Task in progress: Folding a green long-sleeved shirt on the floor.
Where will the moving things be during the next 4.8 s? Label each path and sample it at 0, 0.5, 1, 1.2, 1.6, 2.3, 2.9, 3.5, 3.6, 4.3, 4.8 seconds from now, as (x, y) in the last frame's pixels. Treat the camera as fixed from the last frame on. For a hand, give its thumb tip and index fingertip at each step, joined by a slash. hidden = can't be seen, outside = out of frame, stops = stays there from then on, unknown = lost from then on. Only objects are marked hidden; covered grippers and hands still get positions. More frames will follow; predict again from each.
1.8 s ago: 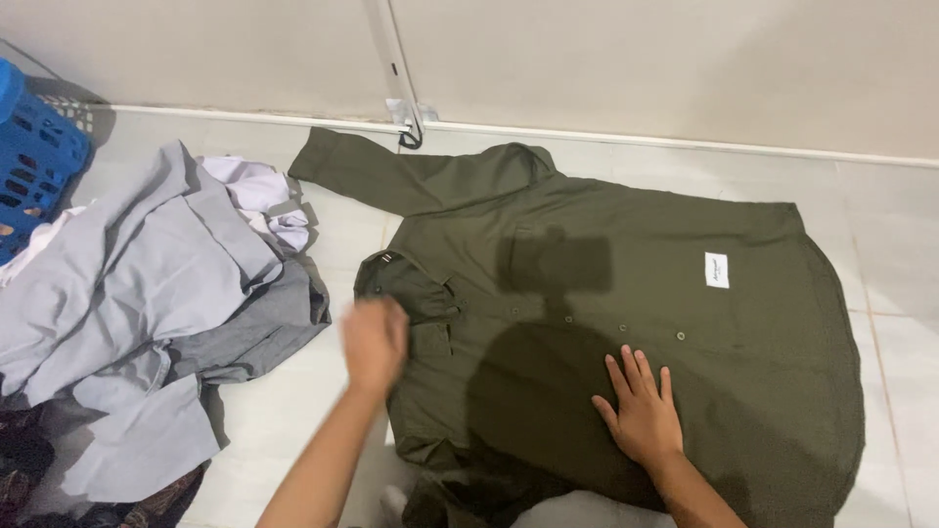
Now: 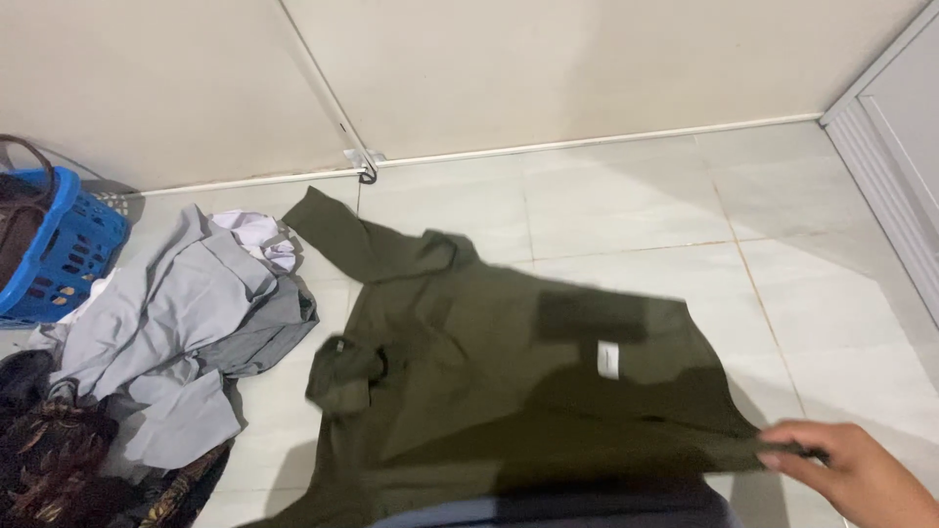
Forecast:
green long-sleeved shirt: (514, 389) (488, 393) (525, 319) (521, 331) (527, 328) (532, 314) (530, 331) (530, 333) (531, 333) (539, 341) (531, 337)
right hand: (765, 457)/(761, 450) (788, 306)/(785, 300) (692, 320)/(715, 291) (690, 362)/(711, 339) (660, 379)/(675, 348) (643, 390)/(649, 355) (700, 396)/(726, 372) (656, 300)/(679, 281) (625, 281)/(648, 262) (623, 254)/(635, 232) (666, 227)/(660, 213)

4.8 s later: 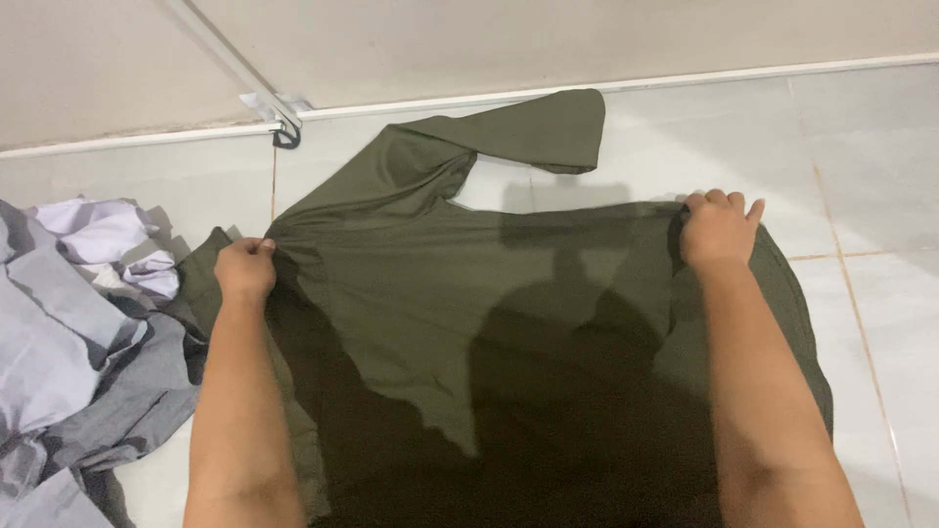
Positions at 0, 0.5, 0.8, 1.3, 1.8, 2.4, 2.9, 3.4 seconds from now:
green long-sleeved shirt: (521, 364) (521, 354) (530, 351) (522, 344) (510, 336) (499, 341) (521, 338) (526, 341)
left hand: (270, 243)/(265, 245) (399, 257)/(371, 224) (460, 255)/(453, 218) (231, 438)/(230, 428) (321, 510)/(308, 499) (283, 450)/(299, 458) (280, 386)/(292, 400) (274, 413)/(291, 388)
right hand: (700, 221)/(693, 201) (593, 239)/(608, 204) (605, 227)/(618, 193) (563, 363)/(566, 318) (484, 473)/(483, 440) (415, 475)/(423, 453) (327, 463)/(361, 412) (307, 435)/(316, 422)

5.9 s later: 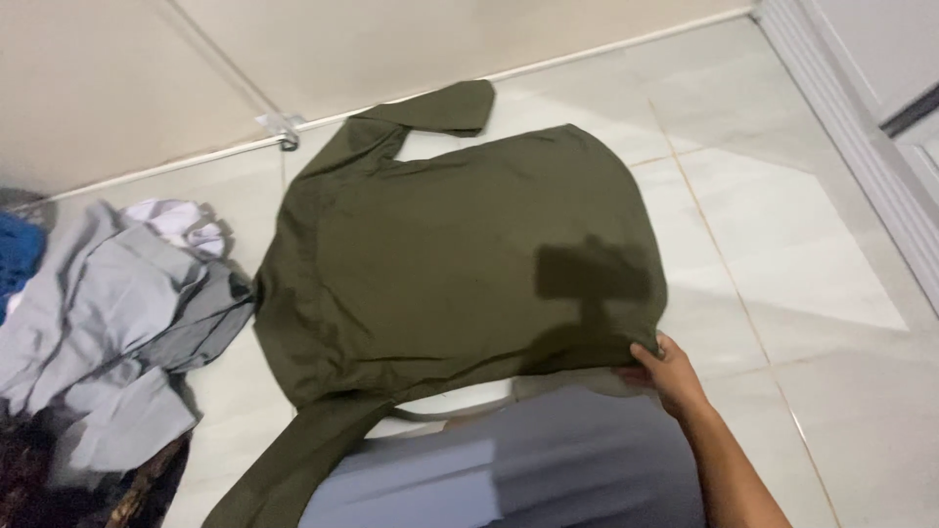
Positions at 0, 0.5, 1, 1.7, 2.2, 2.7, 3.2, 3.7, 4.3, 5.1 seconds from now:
green long-sleeved shirt: (462, 264) (466, 289) (464, 280) (425, 247) (439, 224) (431, 214) (407, 229) (409, 228) (435, 234) (451, 250)
right hand: (638, 342)/(634, 338) (652, 376)/(680, 363) (651, 394)/(642, 370) (633, 257)/(629, 248) (598, 208)/(596, 203) (401, 257)/(400, 235) (366, 252)/(350, 255) (393, 259)/(399, 246) (527, 263)/(530, 245) (531, 279)/(535, 277)

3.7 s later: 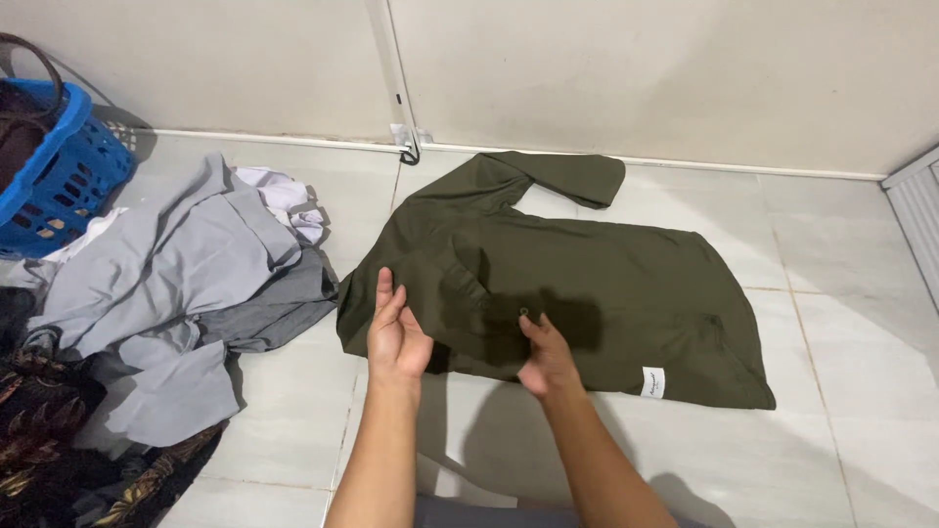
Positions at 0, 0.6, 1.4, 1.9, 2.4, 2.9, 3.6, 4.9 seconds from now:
green long-sleeved shirt: (550, 293) (553, 299) (547, 313) (548, 318) (550, 320) (542, 320) (546, 319) (535, 326)
left hand: (400, 291)/(388, 268) (385, 350)/(367, 307) (341, 383)/(328, 371) (331, 336)/(320, 330) (394, 330)/(381, 289) (349, 360)/(349, 354) (357, 371)/(357, 360) (336, 378)/(340, 368)
right hand: (522, 318)/(520, 302) (637, 355)/(638, 335) (626, 369)/(627, 367) (638, 375)/(640, 372) (639, 376)/(651, 373) (652, 363)/(664, 370) (457, 294)/(478, 306) (709, 329)/(715, 314)

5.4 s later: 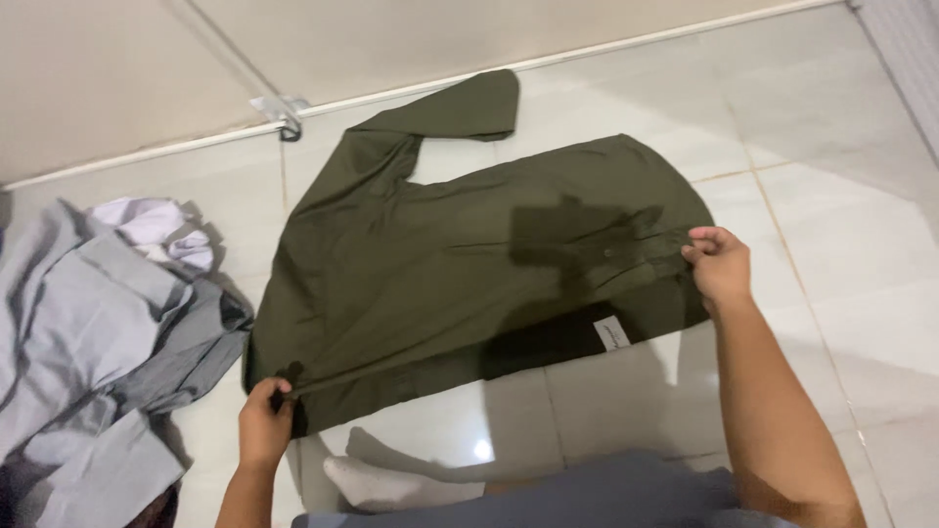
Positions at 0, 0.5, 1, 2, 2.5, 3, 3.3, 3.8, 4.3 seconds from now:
green long-sleeved shirt: (477, 279) (471, 281) (480, 284) (499, 280) (506, 279) (509, 282) (503, 279) (509, 285) (503, 291)
left hand: (286, 401)/(283, 387) (284, 427)/(280, 404) (319, 386)/(306, 387) (609, 278)/(604, 271) (610, 274)/(603, 274) (589, 305)/(576, 262) (545, 320)/(513, 280) (547, 318)/(501, 275) (435, 332)/(401, 307)
right hand: (686, 248)/(693, 235) (643, 310)/(653, 271) (657, 228)/(666, 229) (680, 255)/(678, 245) (652, 248)/(665, 246) (637, 260)/(639, 230) (634, 247)/(641, 238) (606, 281)/(614, 246) (658, 268)/(665, 236)

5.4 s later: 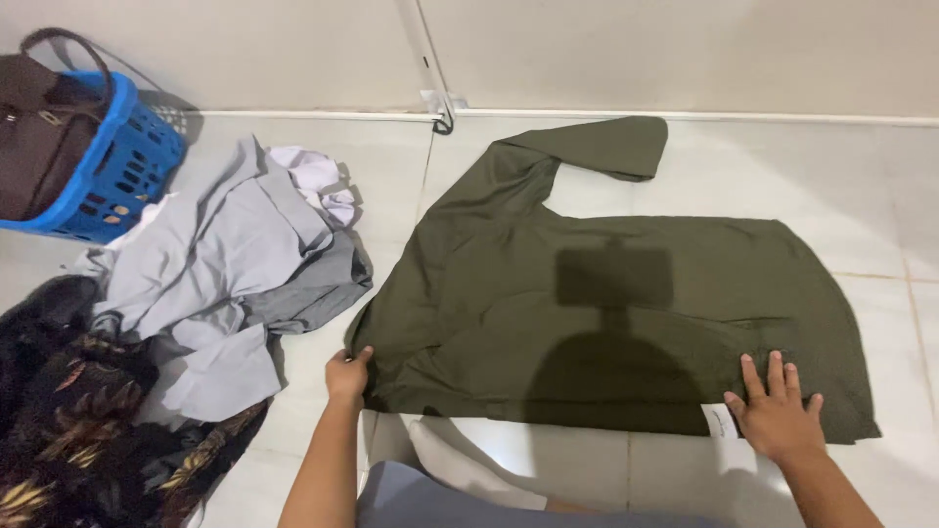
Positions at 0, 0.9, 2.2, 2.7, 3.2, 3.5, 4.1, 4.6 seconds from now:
green long-sleeved shirt: (602, 320) (591, 333) (571, 337) (554, 357) (562, 360) (562, 365) (550, 377) (546, 376)
left hand: (370, 349)/(353, 352) (467, 240)/(455, 226) unknown
right hand: (728, 392)/(746, 356) (740, 313)/(744, 299) (816, 280)/(799, 265) (787, 397)/(772, 378) (771, 386)/(758, 372) (573, 487)/(561, 442) (692, 512)/(669, 493) (724, 395)/(724, 377)

